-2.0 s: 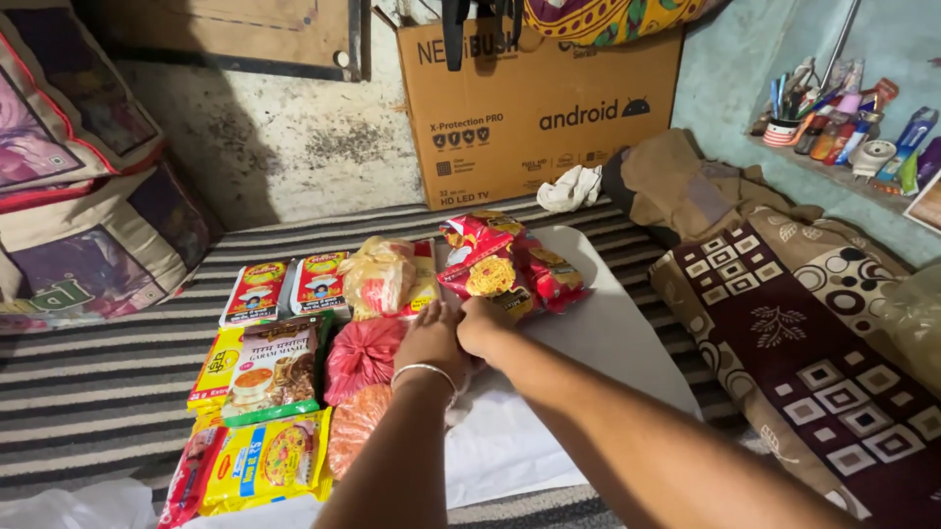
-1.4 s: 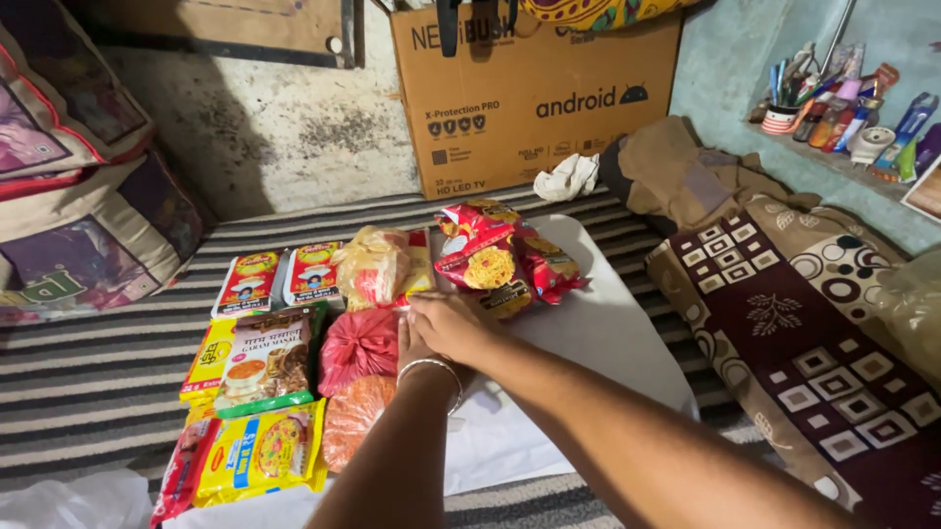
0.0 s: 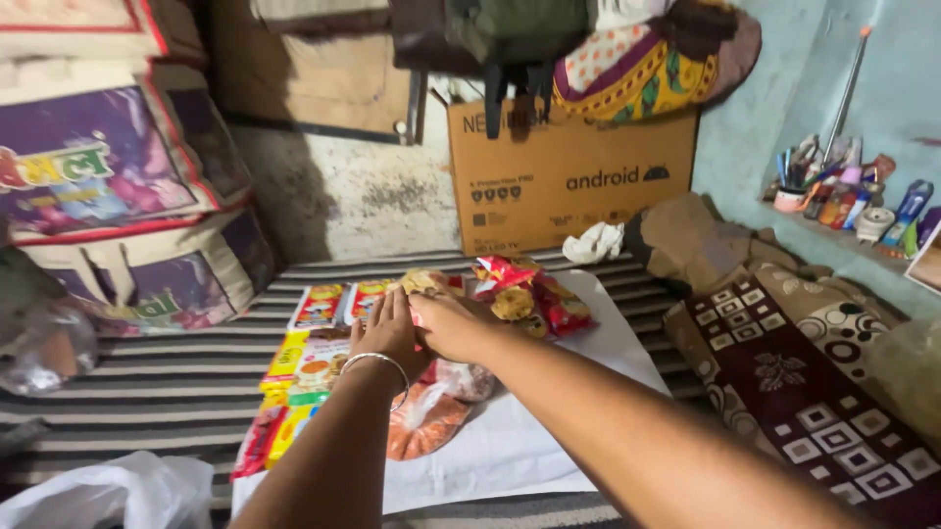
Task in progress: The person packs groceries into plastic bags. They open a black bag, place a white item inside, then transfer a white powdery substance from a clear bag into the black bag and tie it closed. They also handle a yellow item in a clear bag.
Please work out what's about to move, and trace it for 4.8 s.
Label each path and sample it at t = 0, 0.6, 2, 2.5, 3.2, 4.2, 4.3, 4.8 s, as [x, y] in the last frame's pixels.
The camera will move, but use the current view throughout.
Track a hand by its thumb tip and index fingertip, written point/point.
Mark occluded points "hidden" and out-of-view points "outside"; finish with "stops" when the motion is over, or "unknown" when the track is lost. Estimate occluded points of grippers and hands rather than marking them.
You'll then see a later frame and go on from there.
left hand: [431, 344]/[396, 284] [226, 404]/[190, 328] outside outside outside outside outside outside
right hand: [419, 331]/[410, 298] [184, 410]/[206, 364] outside outside outside outside outside outside

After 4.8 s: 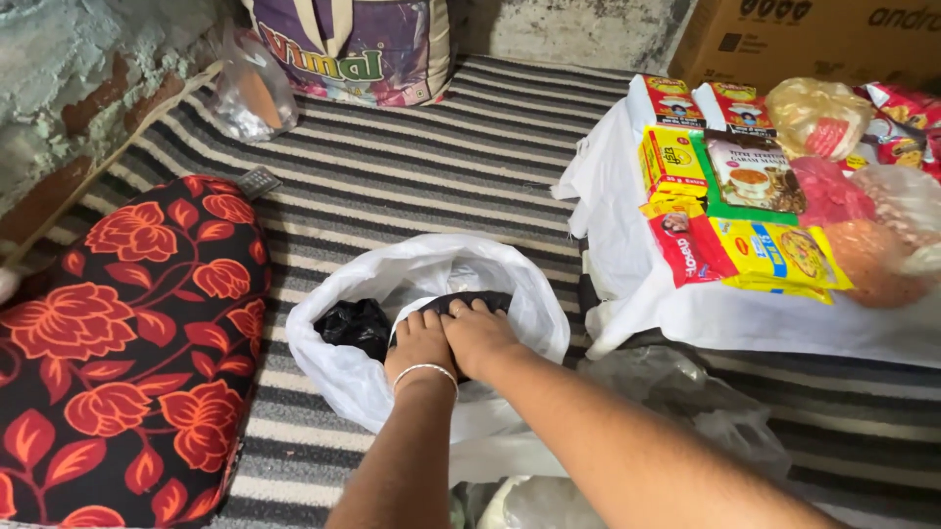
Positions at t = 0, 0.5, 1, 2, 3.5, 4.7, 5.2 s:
black plastic bag of white grains: [453, 326] [463, 329] [458, 327] [470, 355] [614, 432] outside outside
left hand: [443, 347]/[434, 320] [456, 356]/[440, 326] [464, 359]/[446, 328] [465, 361]/[462, 340] [702, 422]/[689, 366] outside [900, 526]/[895, 506]
right hand: [450, 348]/[446, 326] [464, 355]/[458, 328] [468, 349]/[464, 336] [491, 362]/[476, 341] [823, 406]/[782, 366] outside outside

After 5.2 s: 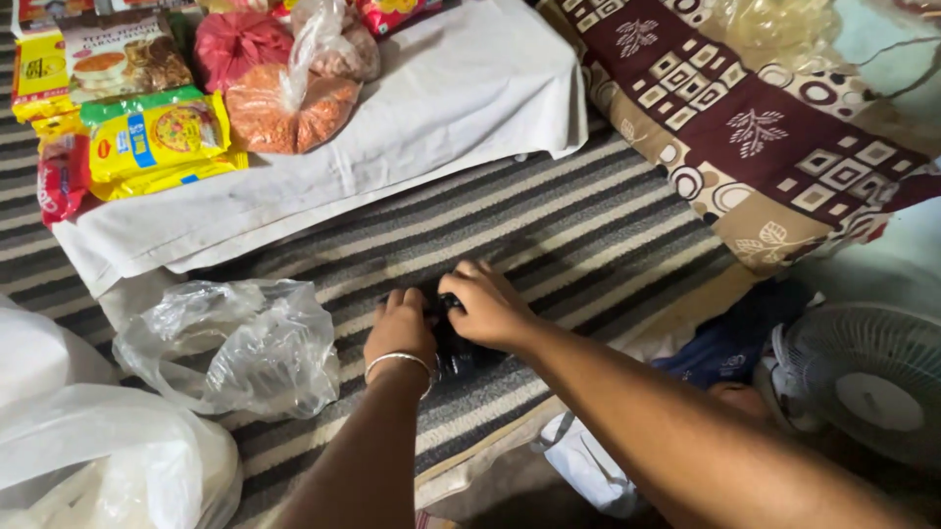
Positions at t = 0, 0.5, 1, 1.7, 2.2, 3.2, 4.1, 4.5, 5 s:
black plastic bag of white grains: [451, 338] [440, 305] [443, 298] [436, 297] [439, 269] stops
left hand: [424, 319]/[420, 303] [420, 320]/[419, 307] [418, 307]/[423, 300] [411, 304]/[413, 298] [418, 258]/[411, 251] [424, 282]/[422, 280] [418, 291]/[415, 289] stops
right hand: [455, 307]/[444, 292] [461, 318]/[445, 291] [455, 312]/[443, 289] [439, 307]/[437, 284] [441, 244]/[436, 229] [447, 258]/[442, 255] [443, 277]/[445, 276] [454, 265]/[451, 265] [450, 247]/[450, 243]

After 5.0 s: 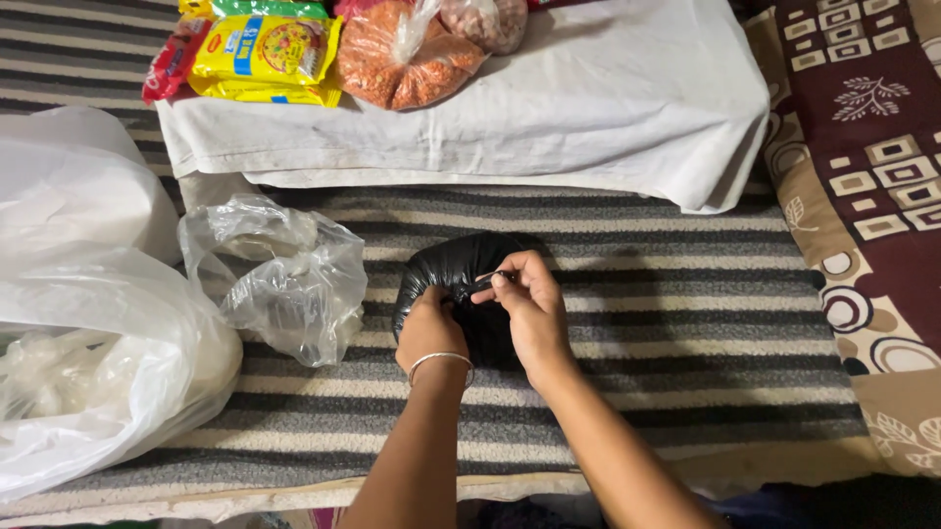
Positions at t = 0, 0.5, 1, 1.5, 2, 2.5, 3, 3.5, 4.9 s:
black plastic bag of white grains: [470, 291] [468, 291] [470, 300] [464, 312] [477, 317] [473, 302] [428, 304] [417, 320] [421, 272]
left hand: [444, 304]/[446, 297] [450, 309]/[444, 294] [437, 298]/[438, 283] [441, 312]/[444, 286] [447, 299]/[444, 288] [418, 285]/[421, 276] [375, 261]/[396, 250] [329, 304]/[306, 251] [417, 282]/[405, 253]
right hand: [495, 277]/[497, 273] [497, 307]/[501, 256] [480, 311]/[486, 290] [472, 296]/[473, 287] [490, 282]/[474, 283] [504, 275]/[504, 263] [440, 301]/[455, 259] [552, 293]/[544, 295] [456, 279]/[440, 261]

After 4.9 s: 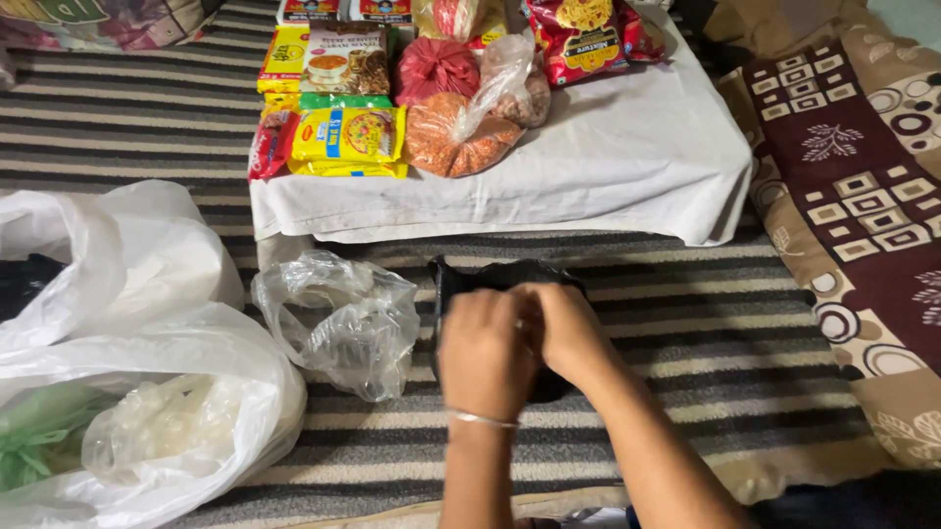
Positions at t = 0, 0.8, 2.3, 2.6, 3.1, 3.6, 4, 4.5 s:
black plastic bag of white grains: [507, 312] [508, 333] [512, 335] [516, 334] [519, 333] [527, 325] stops
left hand: [504, 320]/[494, 297] [471, 339]/[451, 282] [491, 299]/[463, 258] [491, 281]/[466, 237] [504, 300]/[505, 275] [503, 325]/[476, 275] [422, 346]/[369, 277] [155, 429]/[106, 361]
right hand: [525, 316]/[509, 302] [544, 334]/[536, 262] [548, 329]/[526, 276] [535, 302]/[514, 294] [529, 304]/[511, 281] [499, 315]/[479, 278] [405, 339]/[383, 277] [120, 440]/[118, 366]

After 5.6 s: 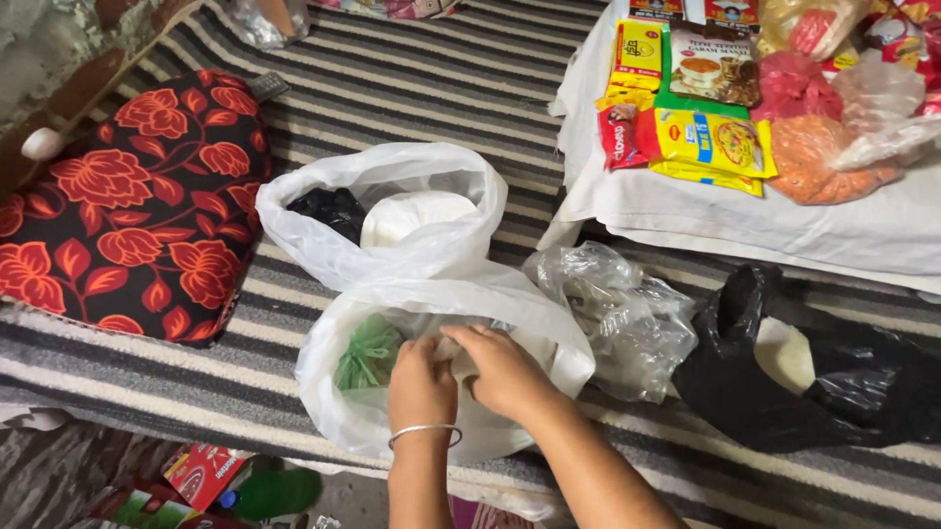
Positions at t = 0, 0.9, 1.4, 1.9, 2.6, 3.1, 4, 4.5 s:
knotted clear bag of white powder: [459, 357] [464, 344] [518, 346] [673, 409] [646, 404] [630, 408] [637, 401] [637, 398]
left hand: [441, 359]/[434, 336] [413, 382]/[412, 339] [540, 374]/[520, 377] [776, 468]/[737, 426] [694, 427]/[675, 425] [697, 449]/[683, 432] [721, 463]/[715, 436] [694, 437]/[686, 438]
right hand: [470, 381]/[445, 326] [445, 366]/[446, 322] [561, 368]/[586, 332] [789, 434]/[781, 419] [748, 447]/[780, 420] [716, 443]/[717, 430] [702, 421]/[696, 420] [709, 423]/[707, 423]

